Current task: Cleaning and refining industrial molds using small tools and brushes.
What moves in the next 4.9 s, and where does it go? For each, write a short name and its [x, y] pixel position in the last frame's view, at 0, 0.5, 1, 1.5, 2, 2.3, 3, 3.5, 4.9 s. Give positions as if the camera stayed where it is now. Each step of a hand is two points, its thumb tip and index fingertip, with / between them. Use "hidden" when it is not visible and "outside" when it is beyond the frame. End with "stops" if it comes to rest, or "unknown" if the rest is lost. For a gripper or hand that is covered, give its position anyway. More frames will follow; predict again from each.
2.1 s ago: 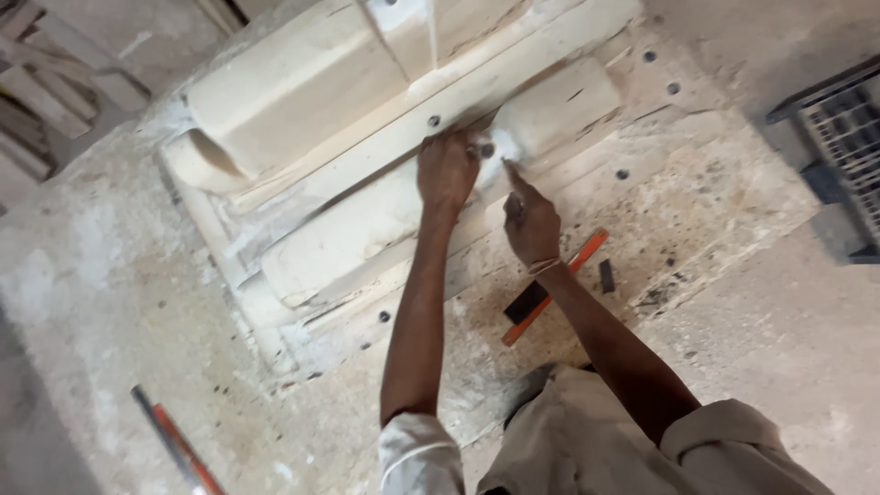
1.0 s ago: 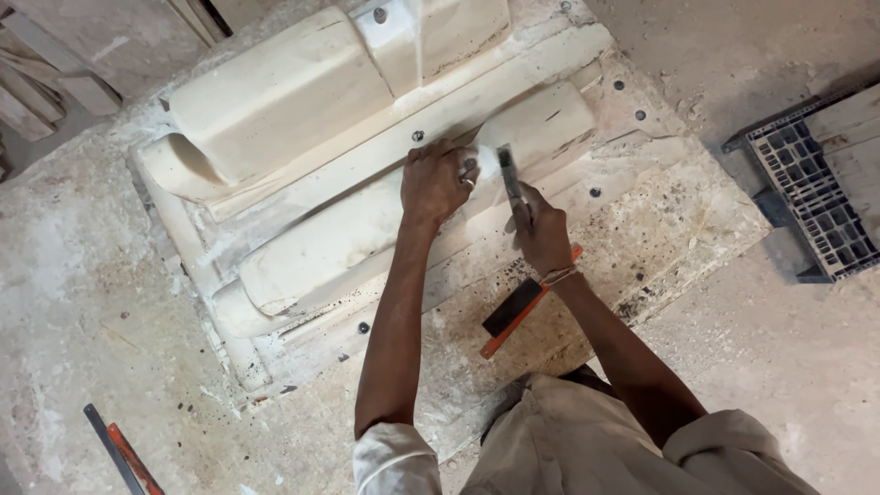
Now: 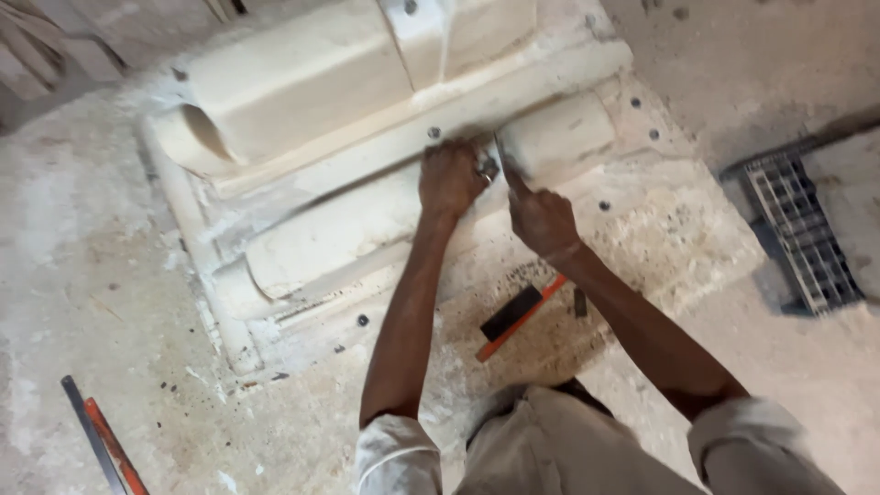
flat metal scraper blade: [512, 173] [516, 146] [501, 145] [502, 157] [510, 158] [513, 164] [511, 194] [522, 215] [571, 350]
left hand: [489, 170]/[471, 166] [495, 167]/[470, 147] [492, 171]/[473, 153] [491, 170]/[464, 127] [488, 166]/[469, 114] [482, 163]/[467, 113] [465, 165]/[459, 101] [460, 229]/[450, 205] [597, 379]/[564, 356]
right hand: [517, 195]/[511, 154] [517, 161]/[497, 126] [510, 164]/[498, 138] [507, 156]/[495, 139] [516, 180]/[507, 153] [516, 202]/[523, 166] [506, 231]/[519, 198] [515, 243]/[519, 210] [599, 368]/[568, 325]

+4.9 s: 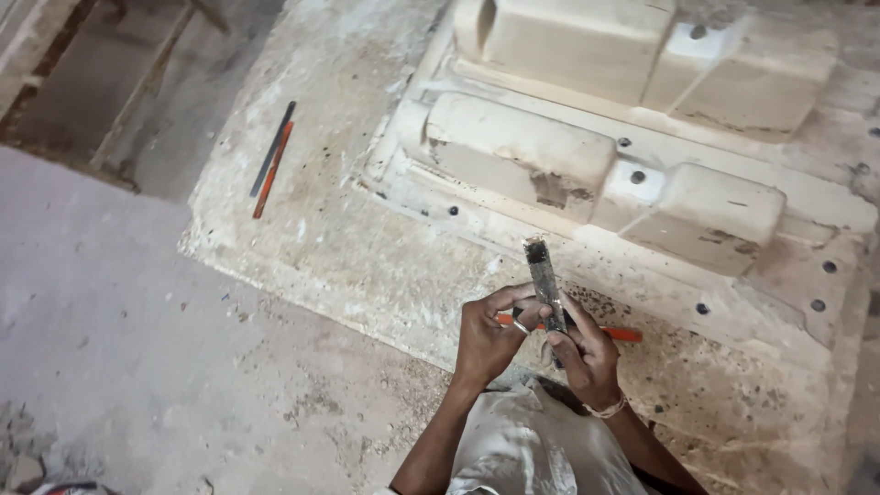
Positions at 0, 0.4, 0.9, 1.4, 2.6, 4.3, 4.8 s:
flat metal scraper blade: [549, 296] [547, 301] [551, 313] [571, 319] [552, 325] [538, 291] [647, 211]
left hand: [545, 311]/[541, 286] [546, 318]/[541, 300] [527, 308]/[518, 291] [537, 324]/[532, 316] [526, 365]/[534, 335] [506, 267]/[528, 250] [561, 175]/[568, 148]
right hand: [555, 335]/[564, 293] [555, 342]/[561, 300] [576, 337]/[575, 314] [607, 316]/[610, 320] [563, 307]/[577, 274] unknown

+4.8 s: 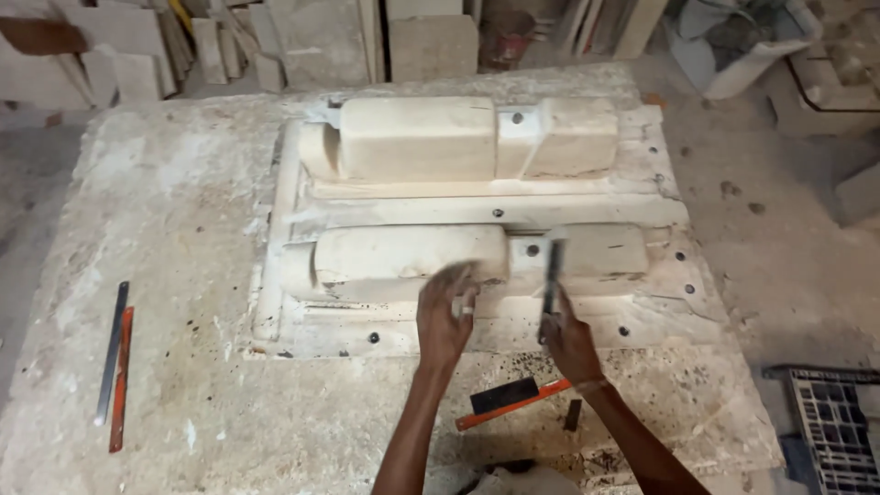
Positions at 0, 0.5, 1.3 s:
flat metal scraper blade: [550, 289] [525, 264] [514, 284]
left hand: [471, 291]/[467, 264] [478, 255]/[467, 233] [474, 256]/[465, 234]
right hand: [545, 320]/[560, 282] [521, 295]/[534, 255] [507, 310]/[523, 275]

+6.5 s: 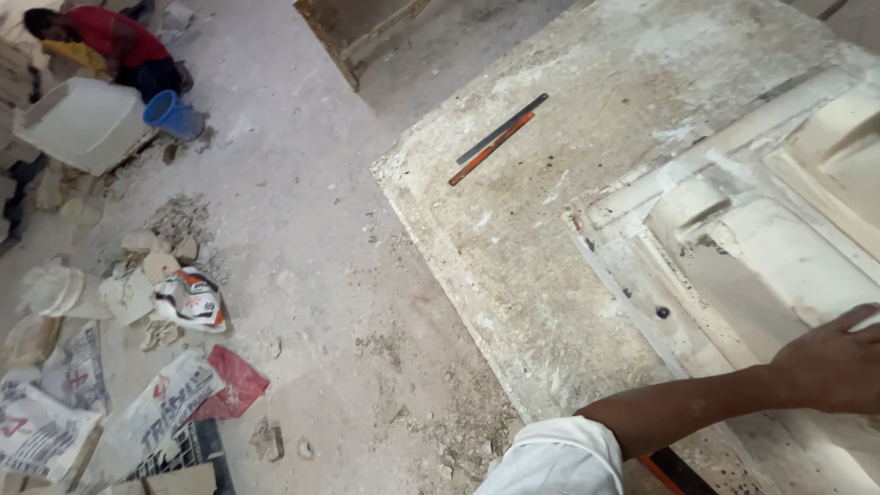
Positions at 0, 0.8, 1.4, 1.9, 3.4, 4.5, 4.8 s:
flat metal scraper blade: hidden hidden [843, 481] outside outside outside outside
right hand: [734, 302]/[755, 261] [846, 477]/outside [848, 489]/outside outside outside outside outside

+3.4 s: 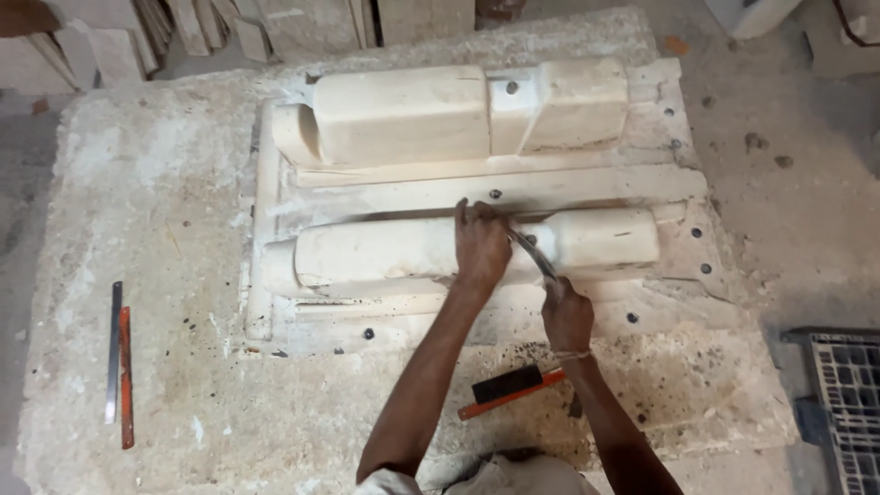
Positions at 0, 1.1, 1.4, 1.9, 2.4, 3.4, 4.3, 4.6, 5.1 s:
flat metal scraper blade: [539, 260] [540, 258] [533, 262] [545, 291] [515, 281] [533, 284] [516, 292] [527, 285] [507, 295]
left hand: [507, 225]/[511, 222] [519, 225]/[511, 217] [515, 227]/[507, 223] [454, 206]/[464, 208] [437, 220]/[436, 208] [434, 221]/[434, 209] [434, 219]/[432, 209] [431, 218]/[432, 208] [434, 222]/[436, 218]
right hand: [547, 276]/[551, 273] [548, 280]/[553, 278] [544, 284]/[548, 286] [540, 277]/[556, 246] [526, 261]/[546, 236] [529, 278]/[538, 249] [516, 277]/[536, 249] [525, 275]/[537, 243] [508, 275]/[527, 247]

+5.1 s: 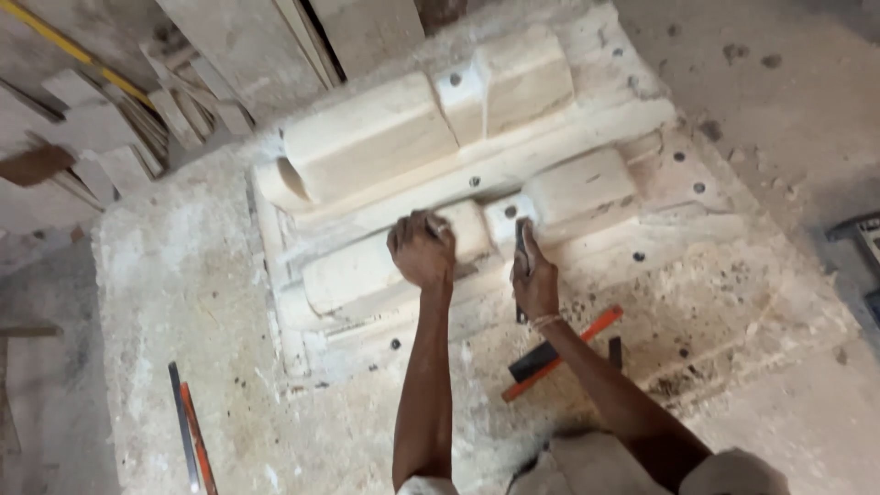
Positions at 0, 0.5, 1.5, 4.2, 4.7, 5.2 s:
flat metal scraper blade: [521, 268] [510, 262] [528, 269] hidden [539, 242] [542, 251]
left hand: [429, 219]/[430, 215] [428, 211]/[429, 208] [427, 212]/[428, 205] [582, 130]/[582, 119] [440, 201]/[441, 192] [433, 203]/[434, 194]
right hand: [516, 249]/[526, 216] [507, 247]/[525, 218] [522, 249]/[533, 221] [530, 184]/[532, 172] [530, 230]/[517, 201] [531, 230]/[535, 202]

